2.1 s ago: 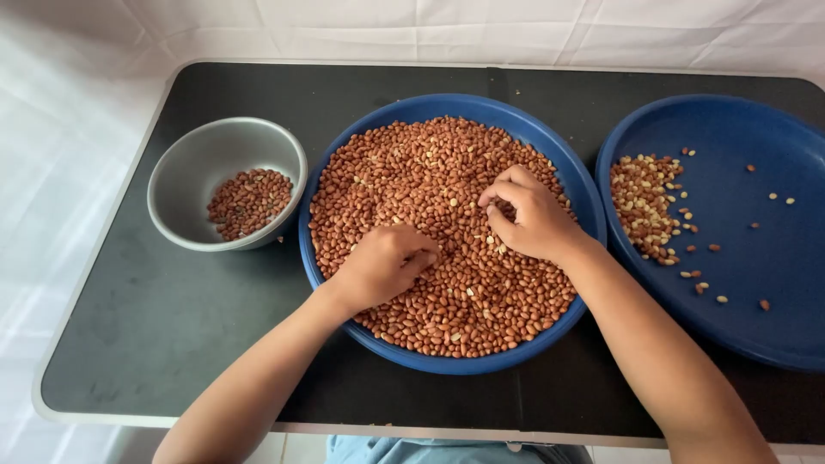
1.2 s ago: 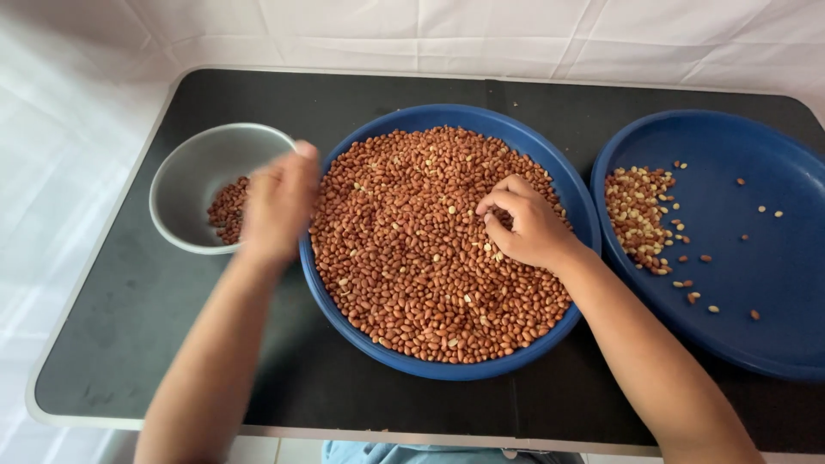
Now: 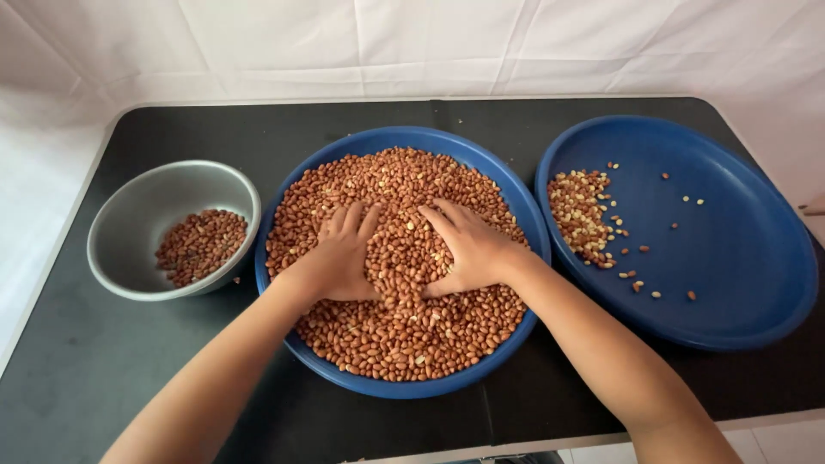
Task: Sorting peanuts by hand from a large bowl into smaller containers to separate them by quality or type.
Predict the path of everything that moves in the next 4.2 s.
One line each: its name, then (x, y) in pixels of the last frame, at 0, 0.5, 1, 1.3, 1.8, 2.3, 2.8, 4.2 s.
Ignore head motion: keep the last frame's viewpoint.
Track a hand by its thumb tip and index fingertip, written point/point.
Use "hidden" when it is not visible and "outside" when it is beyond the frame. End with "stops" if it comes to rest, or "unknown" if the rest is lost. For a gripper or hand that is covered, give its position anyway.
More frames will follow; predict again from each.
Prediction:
left hand: (382, 308)/(378, 206) (365, 247)/(383, 209) (395, 240)/(377, 199) (418, 270)/(388, 192) (404, 247)/(380, 190) (411, 274)/(382, 211) (394, 256)/(382, 215) (358, 234)/(362, 242)
right hand: (418, 302)/(418, 205) (431, 233)/(424, 223) (440, 241)/(429, 212) (434, 243)/(429, 183) (441, 212)/(455, 217) (438, 222)/(449, 213) (439, 239)/(429, 219) (462, 219)/(447, 219)

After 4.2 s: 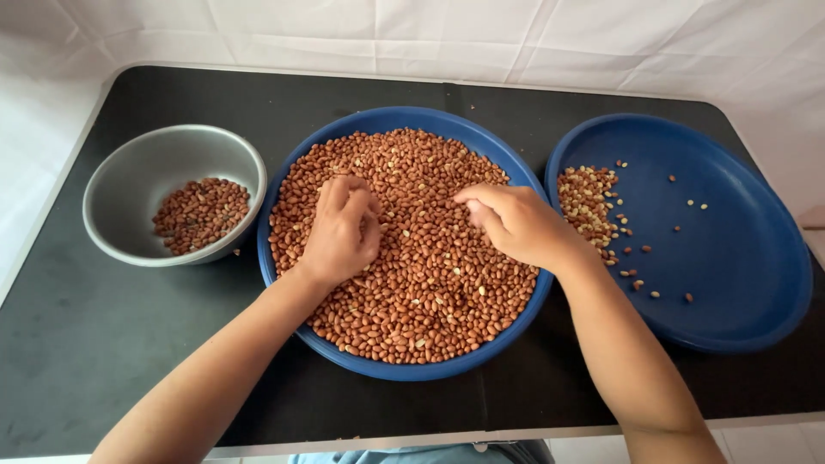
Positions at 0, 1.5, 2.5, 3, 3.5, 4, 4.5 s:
left hand: (367, 214)/(371, 221) (377, 240)/(396, 215) (382, 244)/(397, 214) (384, 244)/(396, 214) (384, 245)/(397, 214) (369, 229)/(385, 203) (369, 227)/(383, 207)
right hand: (475, 205)/(460, 204) (477, 296)/(474, 293) (424, 292)/(418, 298) (485, 222)/(475, 212) (502, 225)/(491, 211) (455, 280)/(443, 266) (459, 272)/(451, 266)

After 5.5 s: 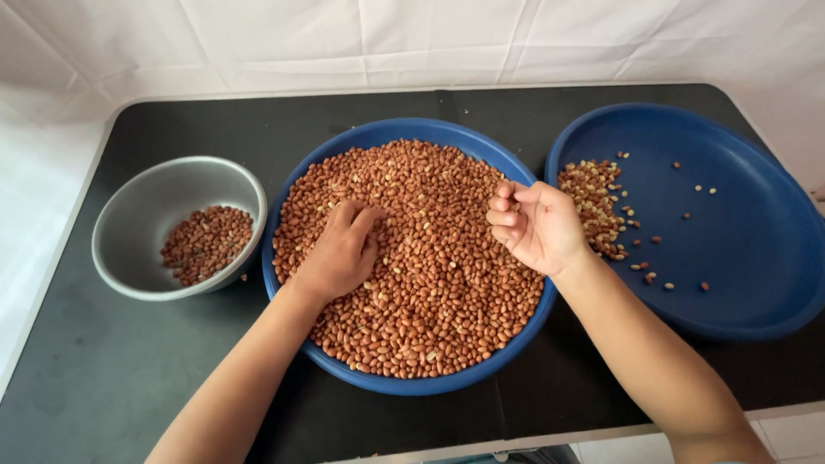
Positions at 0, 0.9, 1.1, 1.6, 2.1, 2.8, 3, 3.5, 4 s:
left hand: (373, 245)/(386, 215) (395, 264)/(392, 213) (372, 248)/(384, 213) (390, 247)/(383, 204) (408, 252)/(386, 184) (407, 248)/(386, 186) (411, 251)/(382, 185) (383, 238)/(386, 210) (369, 239)/(384, 209)
right hand: (517, 194)/(502, 191) (476, 256)/(456, 220) (473, 261)/(457, 207) (465, 249)/(441, 209) (454, 239)/(444, 220) (464, 212)/(463, 213) (517, 187)/(500, 189) (469, 214)/(468, 217) (467, 253)/(458, 237)

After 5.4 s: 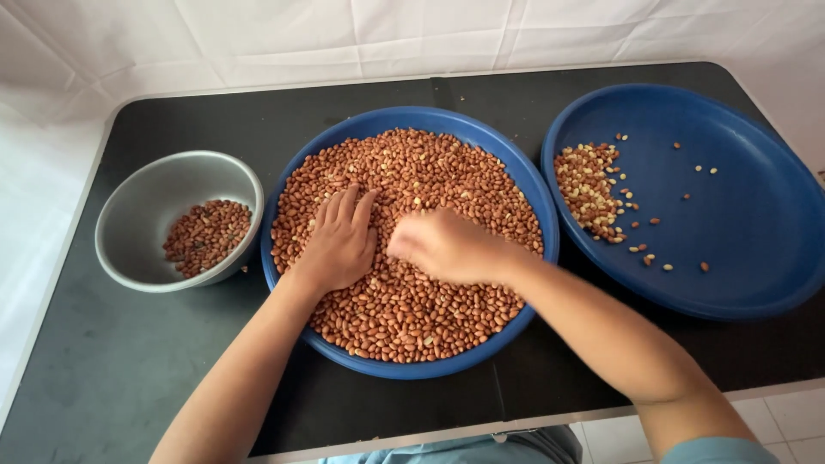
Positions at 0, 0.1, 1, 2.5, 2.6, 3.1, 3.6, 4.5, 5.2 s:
right hand: (391, 241)/(398, 257) (445, 181)/(433, 194) (478, 246)/(468, 239) (447, 238)/(435, 245) (484, 204)/(466, 205) (503, 169)/(461, 180) (488, 190)/(479, 191) (494, 269)/(490, 274) (623, 122)/(628, 147)

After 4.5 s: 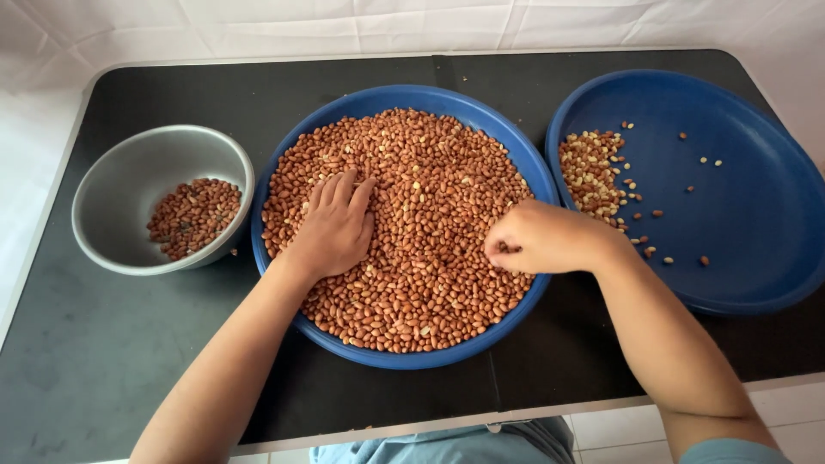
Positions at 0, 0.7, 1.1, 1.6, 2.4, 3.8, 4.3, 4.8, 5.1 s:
handful of red peanuts: hidden hidden hidden (414, 228) (409, 211) (408, 201) hidden hidden hidden
left hand: (369, 215)/(373, 182) (370, 214)/(371, 180) (373, 217)/(373, 180) (421, 281)/(377, 173) (388, 238)/(397, 171) (390, 212)/(393, 179) (383, 177)/(369, 118) (352, 169)/(366, 125) (391, 182)/(381, 136)
right hand: (494, 260)/(489, 264) (635, 109)/(639, 136) (654, 104)/(648, 65) (457, 281)/(452, 165) (418, 239)/(406, 174) (423, 208)/(429, 198) (461, 195)/(427, 140) (460, 164)/(435, 146) (440, 176)/(434, 163)

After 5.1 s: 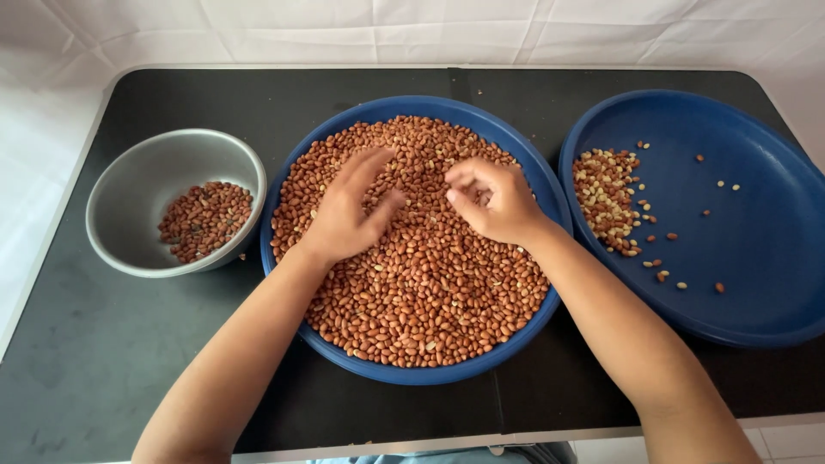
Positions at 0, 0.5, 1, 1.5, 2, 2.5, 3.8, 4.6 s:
left hand: (402, 194)/(395, 147) (394, 217)/(411, 172) (400, 227)/(407, 193) (410, 312)/(381, 202) (375, 239)/(381, 227) (405, 277)/(407, 265) (401, 277)/(403, 274) (400, 278)/(403, 272)
right hand: (451, 189)/(445, 176) (447, 202)/(445, 195) (474, 224)/(465, 195) (477, 280)/(454, 206) (485, 225)/(470, 209) (466, 258)/(451, 256) (455, 288)/(447, 277) (458, 280)/(458, 284)

